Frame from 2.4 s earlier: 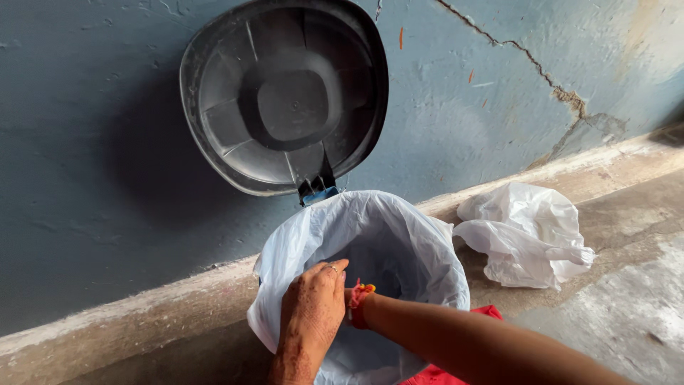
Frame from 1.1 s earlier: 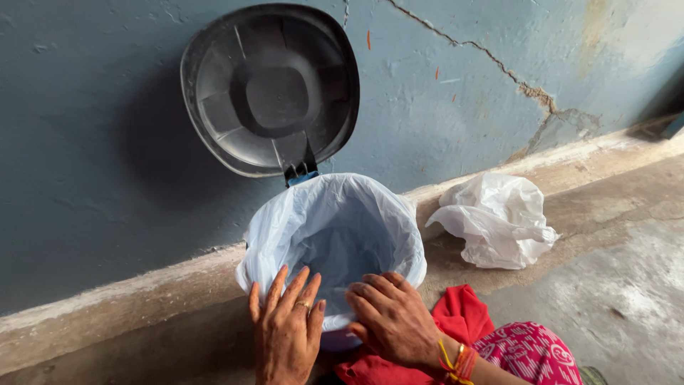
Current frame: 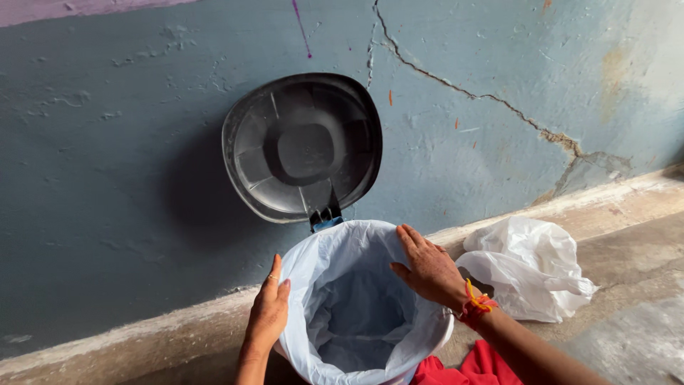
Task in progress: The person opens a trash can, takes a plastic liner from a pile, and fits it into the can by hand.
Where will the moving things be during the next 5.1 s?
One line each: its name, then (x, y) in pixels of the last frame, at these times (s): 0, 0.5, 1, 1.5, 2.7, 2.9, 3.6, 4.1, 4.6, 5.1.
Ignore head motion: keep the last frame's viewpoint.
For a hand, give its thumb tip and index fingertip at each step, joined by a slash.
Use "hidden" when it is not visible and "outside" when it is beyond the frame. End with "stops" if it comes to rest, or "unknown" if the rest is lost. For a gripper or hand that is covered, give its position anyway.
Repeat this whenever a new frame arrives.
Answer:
translucent white bin liner: (361, 305) (360, 299) (356, 292) (347, 287) (349, 290) (353, 285) (348, 294) (346, 290) (345, 293) (347, 295)
left hand: (287, 279)/(277, 254) (280, 269)/(277, 255) (277, 261)/(272, 247) (303, 245)/(301, 218) (312, 263)/(320, 246) (299, 281)/(300, 262) (354, 312)/(330, 345) (356, 335)/(331, 359) (394, 361)/(382, 354) (395, 366)/(381, 340)
right hand: (394, 266)/(402, 226) (414, 248)/(410, 241) (411, 244)/(408, 232) (355, 243)/(356, 201) (358, 278)/(338, 265) (311, 323)/(299, 320) (352, 358)/(365, 358) (380, 349)/(388, 350) (385, 377)/(384, 360) (379, 349)/(377, 322)

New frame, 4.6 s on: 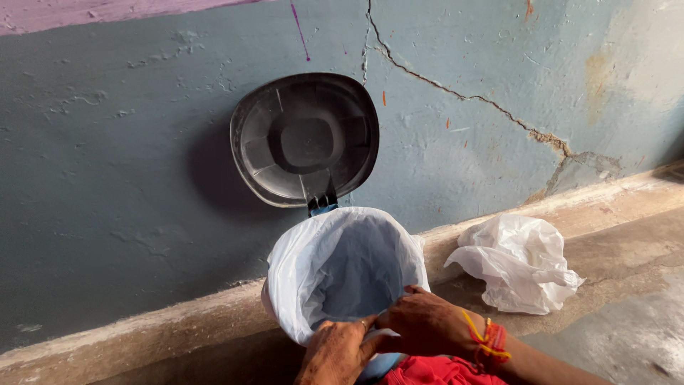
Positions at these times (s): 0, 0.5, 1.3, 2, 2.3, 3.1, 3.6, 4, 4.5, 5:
translucent white bin liner: (344, 275) (346, 277) (347, 276) (352, 287) (352, 286) (352, 283) (353, 275) (348, 272) (350, 277) (348, 272)
left hand: (388, 332)/(377, 330) (390, 338)/(377, 317) (332, 307)/(334, 297) (332, 279)/(338, 277) (325, 262)/(327, 250) (326, 294)/(325, 276) (341, 317)/(342, 313) (325, 335)/(333, 333) (306, 340)/(292, 313) (266, 282)/(266, 280)
right hand: (380, 348)/(379, 335) (375, 324)/(374, 303) (353, 329)/(357, 333) (359, 273)/(349, 276) (361, 246)/(347, 235) (364, 281)/(359, 280) (369, 319)/(362, 320) (380, 326)/(370, 326) (353, 340)/(347, 322) (284, 314)/(278, 286)

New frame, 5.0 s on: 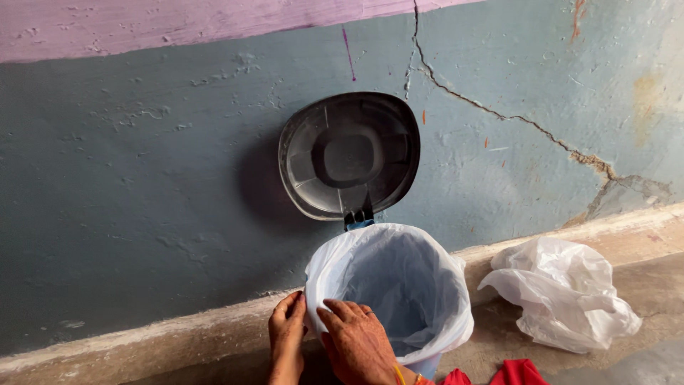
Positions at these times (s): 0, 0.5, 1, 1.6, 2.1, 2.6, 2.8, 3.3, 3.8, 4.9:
translucent white bin liner: (387, 294) (393, 296) (394, 296) (398, 300) (388, 301) (396, 296) (400, 296) (399, 297) (393, 297) (391, 295)
left hand: (301, 298)/(300, 295) (303, 295)/(304, 301) (290, 299)/(285, 289) (327, 306)/(307, 280) (294, 290)/(291, 281) (318, 258)/(317, 260) (313, 262)/(317, 262) (311, 262)/(315, 264) (311, 260)/(312, 264) (308, 268)/(312, 271)
right hand: (325, 336)/(320, 306) (332, 332)/(335, 292) (333, 330)/(334, 299) (356, 333)/(349, 305) (426, 286)/(429, 257) (339, 254)/(330, 249) (338, 255)/(334, 253) (343, 253)/(339, 250) (339, 246)/(336, 242) (333, 242)/(332, 237)

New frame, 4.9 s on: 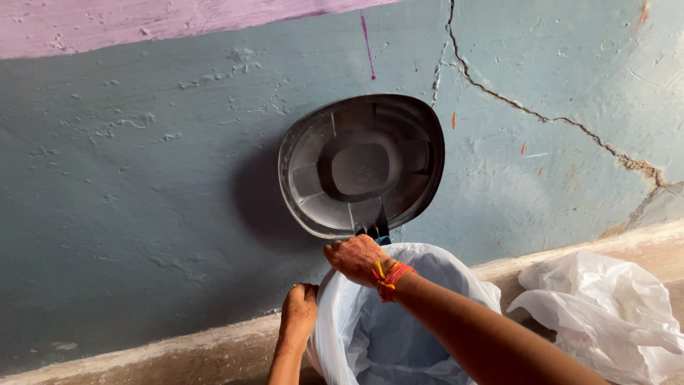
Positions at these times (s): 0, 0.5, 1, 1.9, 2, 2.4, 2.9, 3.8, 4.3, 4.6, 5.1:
translucent white bin liner: (406, 320) (408, 320) (413, 324) (410, 326) (411, 326) (407, 325) (413, 332) (404, 334) (402, 334) stops
left hand: (312, 286)/(316, 288) (314, 295)/(324, 288) (315, 290)/(321, 289) (313, 311)/(306, 316) (312, 313)/(305, 319) (309, 315)/(306, 319) (319, 277)/(325, 263) (310, 279)/(310, 286) (447, 267)/(452, 253) (459, 289)/(458, 268) (490, 344)/(489, 318)
right hand: (339, 259)/(338, 253) (333, 275)/(331, 273) (330, 273)/(330, 274) (319, 352)/(329, 351) (319, 350)/(326, 349) outside/(312, 374) (338, 296)/(332, 263) (396, 277)/(399, 248) (446, 281)/(450, 257) (465, 272)/(456, 256) (491, 294)/(495, 292)

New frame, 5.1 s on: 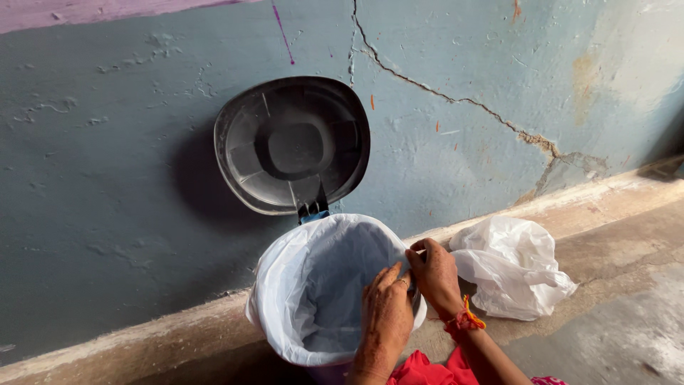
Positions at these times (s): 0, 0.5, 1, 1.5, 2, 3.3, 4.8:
left hand: (407, 290)/(407, 269) (416, 331)/(406, 292) (417, 304)/(405, 275) (412, 278)/(393, 248) (412, 275)/(393, 246) (409, 275)/(394, 245) (394, 259)/(385, 236)
right hand: (409, 251)/(415, 250) (410, 280)/(418, 280) (423, 255)/(423, 264) (414, 258)/(416, 262) (412, 258)/(416, 272) (414, 259)/(413, 273) (394, 245)/(399, 229)

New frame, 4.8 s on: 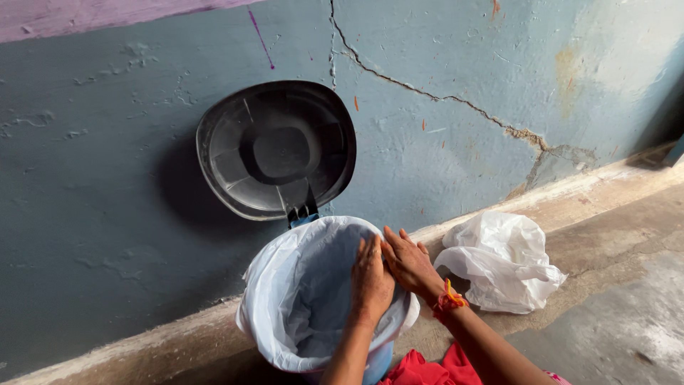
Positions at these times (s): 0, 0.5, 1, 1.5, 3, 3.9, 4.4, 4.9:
translucent white bin liner: (326, 294) (327, 297) (328, 300) (330, 298) (314, 271) stops
white plastic bag with scraps: (499, 261) (499, 261) (499, 261) (499, 261) (496, 251) (485, 256) (529, 283) (570, 285)
left hand: (384, 258)/(375, 235) (359, 249)/(354, 217) (296, 258)/(281, 230) (296, 266)/(276, 235) (468, 277)/(464, 238) (452, 252)/(446, 247) (478, 221)/(472, 224) (570, 220)/(547, 194)
right hand: (383, 244)/(388, 228) (365, 241)/(362, 213) (327, 251)/(329, 212) (333, 249)/(340, 209) (472, 265)/(484, 224) (516, 245)/(511, 233) (552, 231)/(541, 221) (613, 211)/(598, 225)

